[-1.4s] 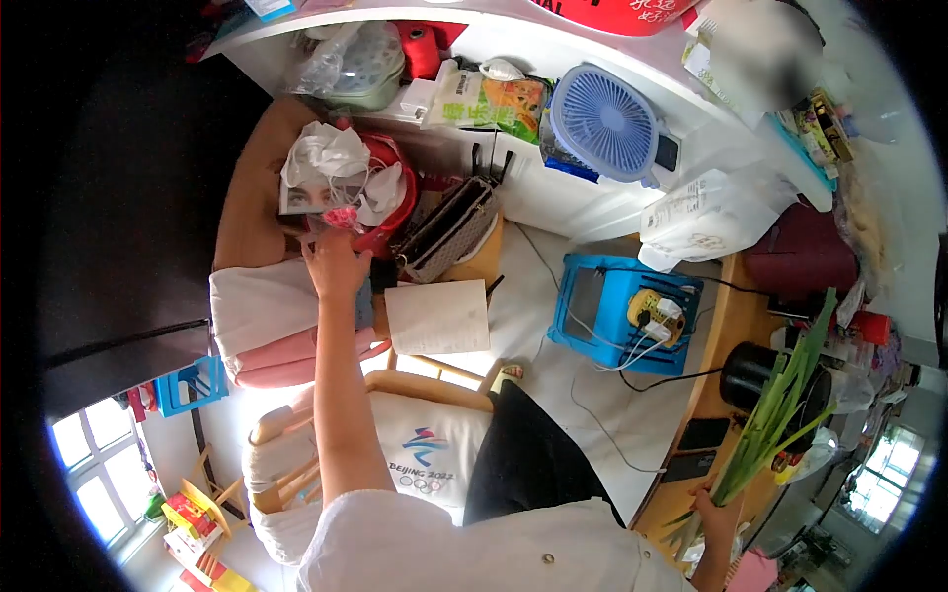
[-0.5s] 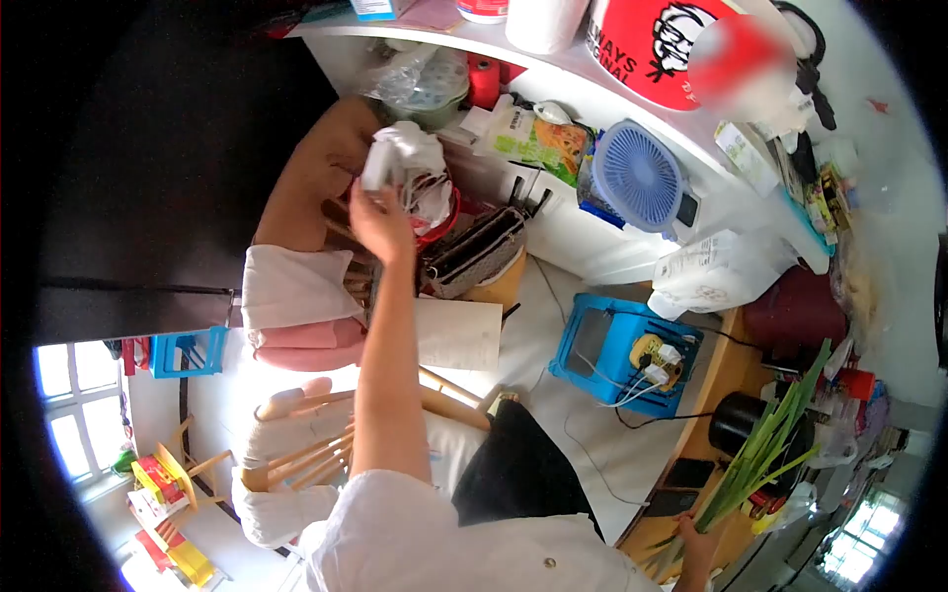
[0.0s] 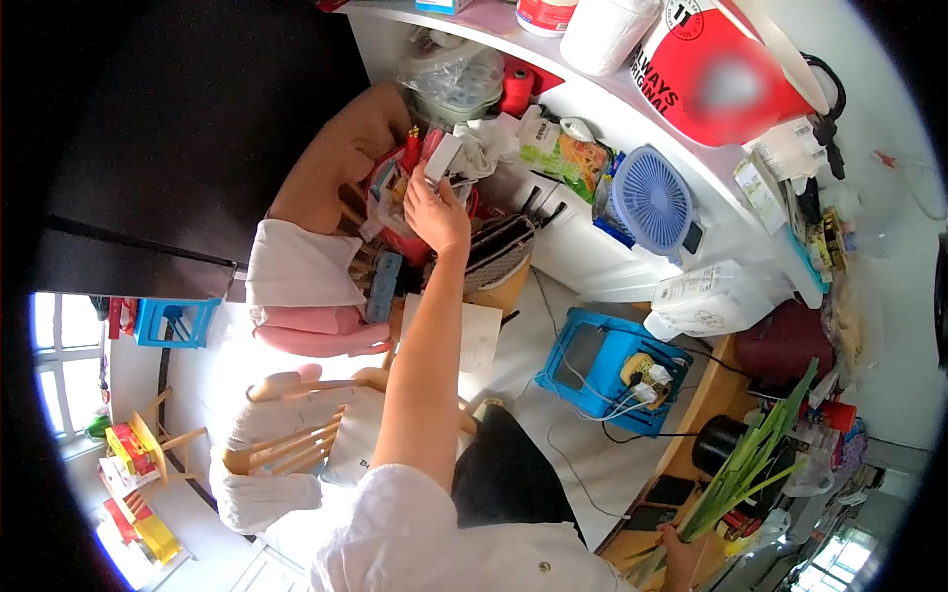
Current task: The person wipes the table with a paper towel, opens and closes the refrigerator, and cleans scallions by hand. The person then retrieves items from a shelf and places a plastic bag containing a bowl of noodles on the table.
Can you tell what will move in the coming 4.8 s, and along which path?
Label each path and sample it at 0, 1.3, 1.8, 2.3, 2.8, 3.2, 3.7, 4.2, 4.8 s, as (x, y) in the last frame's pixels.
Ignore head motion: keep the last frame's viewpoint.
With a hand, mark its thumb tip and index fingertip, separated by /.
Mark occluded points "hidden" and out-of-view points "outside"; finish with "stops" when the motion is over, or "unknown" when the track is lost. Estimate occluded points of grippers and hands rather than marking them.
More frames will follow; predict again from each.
bunch of scallions: (733, 477) (730, 487) (735, 492) (747, 510) (735, 575) outside outside stops
small box printed with a face: (441, 157) (383, 166) stops
crumpled white face mask with loops: (486, 145) (473, 142) (403, 148) (418, 181) (413, 197) stops
small white packet: hidden hidden hidden hidden hidden hidden hidden (838, 212) (868, 248)
left hand: (444, 180)/(422, 164) (490, 181)/(488, 168) (426, 165)/(400, 156) (438, 204)/(409, 203) (634, 404)/(655, 378) (752, 403)/(778, 383) (713, 426)/(742, 411) (839, 233)/(819, 199) (851, 268)/(846, 235)
right hand: (671, 526)/(690, 515) (664, 535)/(673, 531) (676, 535)/(678, 533) (685, 554)/(685, 552) outside outside outside outside outside

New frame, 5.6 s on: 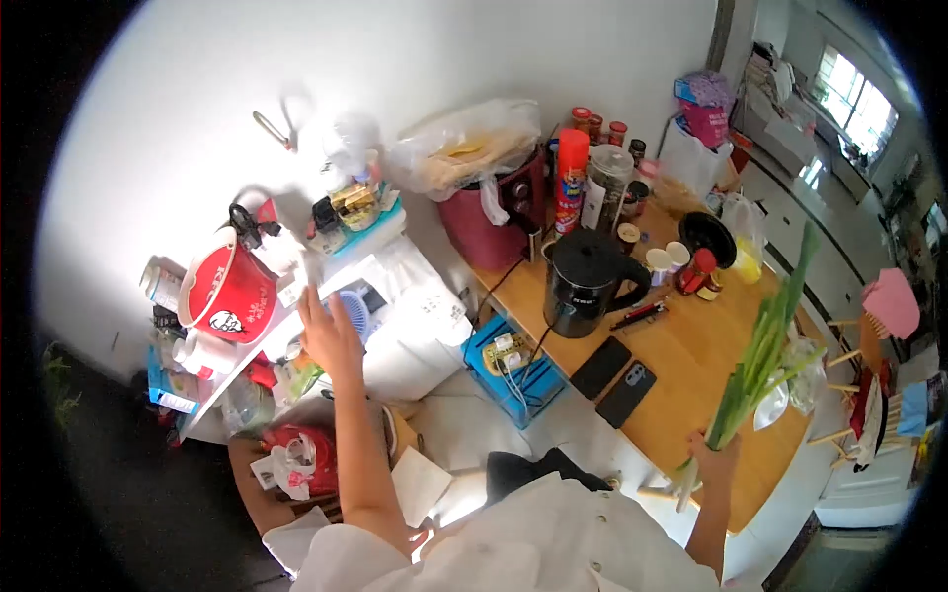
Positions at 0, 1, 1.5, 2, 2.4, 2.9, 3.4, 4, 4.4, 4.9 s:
bunch of scallions: (752, 370) (770, 366) (751, 354) (766, 397) (753, 386) (782, 393) (847, 437) (858, 459) (859, 475) (859, 465)
small white packet: (310, 266) (296, 240) (296, 240) hidden hidden hidden hidden hidden hidden hidden
small black pouch: (324, 215) (324, 215) (324, 215) (324, 213) (308, 204) (417, 257) (720, 415) (780, 421) (781, 358) (780, 325)
left hand: (339, 295)/(319, 287) (405, 334)/(395, 320) (322, 246)/(322, 244) (326, 234)/(321, 229) (312, 224)/(309, 219) (406, 302)/(409, 290) (705, 447)/(712, 443) (771, 444)/(774, 440) (775, 373)/(775, 370) (774, 336)/(774, 334)
right hand: (694, 434)/(708, 427) (708, 426)/(742, 408) (694, 424)/(715, 408) (708, 447)/(728, 439) (701, 438)/(714, 434) (735, 437)/(737, 440) (815, 460)/(817, 460) (834, 474)/(836, 472) (833, 480)/(837, 481) (828, 471)/(833, 471)

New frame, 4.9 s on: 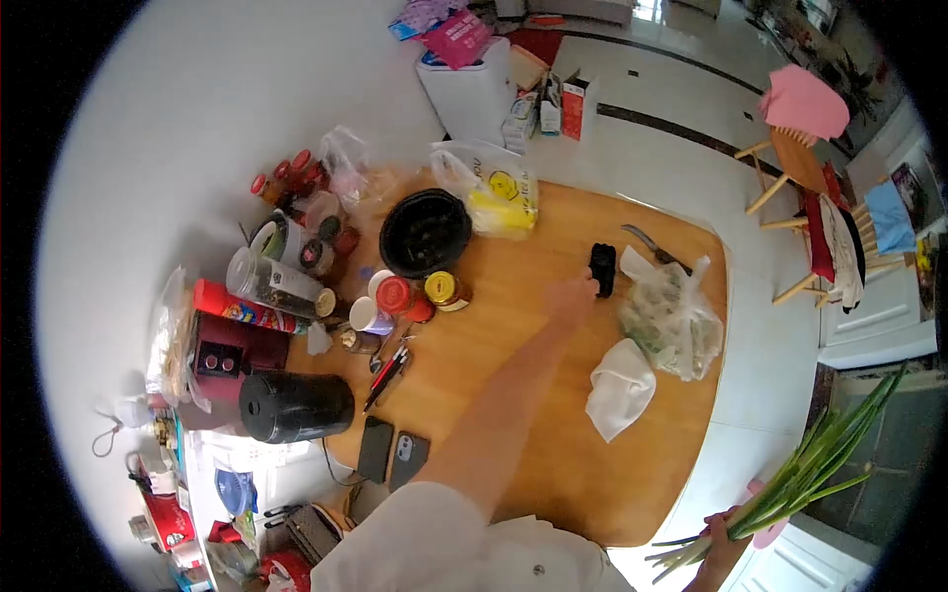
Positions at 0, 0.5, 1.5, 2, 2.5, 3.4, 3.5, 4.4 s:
bunch of scallions: (792, 485) (781, 455) (559, 405) (557, 408) (570, 408) stops
clear plastic bag with bowl of noodles: (363, 175) (363, 175) (363, 175) (363, 175) (381, 166) (355, 160) (351, 154) (246, 298)
left hand: (592, 296)/(593, 292) (531, 478)/(539, 459) (445, 524)/(443, 509) (367, 257)/(353, 234) (370, 152)/(365, 148) (313, 93)/(320, 99) (307, 83)/(316, 88) unknown
right hand: (717, 518)/(733, 510) (702, 519)/(723, 505) (595, 439)/(595, 432) (548, 460)/(557, 426) (528, 484)/(550, 447) (526, 483)/(554, 445) (527, 482)/(554, 445) (536, 492)/(548, 464)

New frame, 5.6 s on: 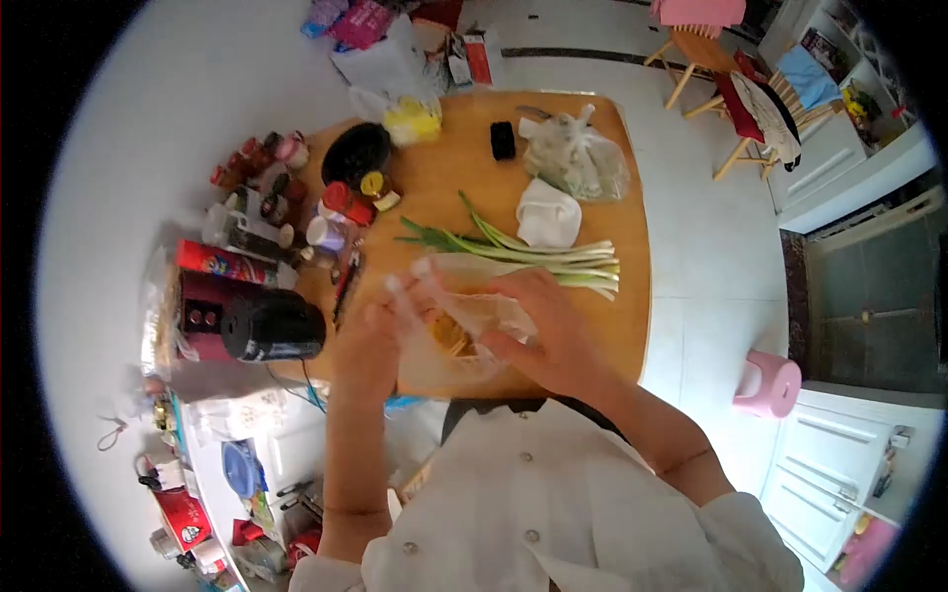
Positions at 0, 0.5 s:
clear plastic bag with bowl of noodles: (459, 323) (507, 319)
left hand: (374, 303)/(403, 273) (452, 334)/(470, 313)
right hand: (498, 324)/(496, 289) (585, 347)/(586, 336)

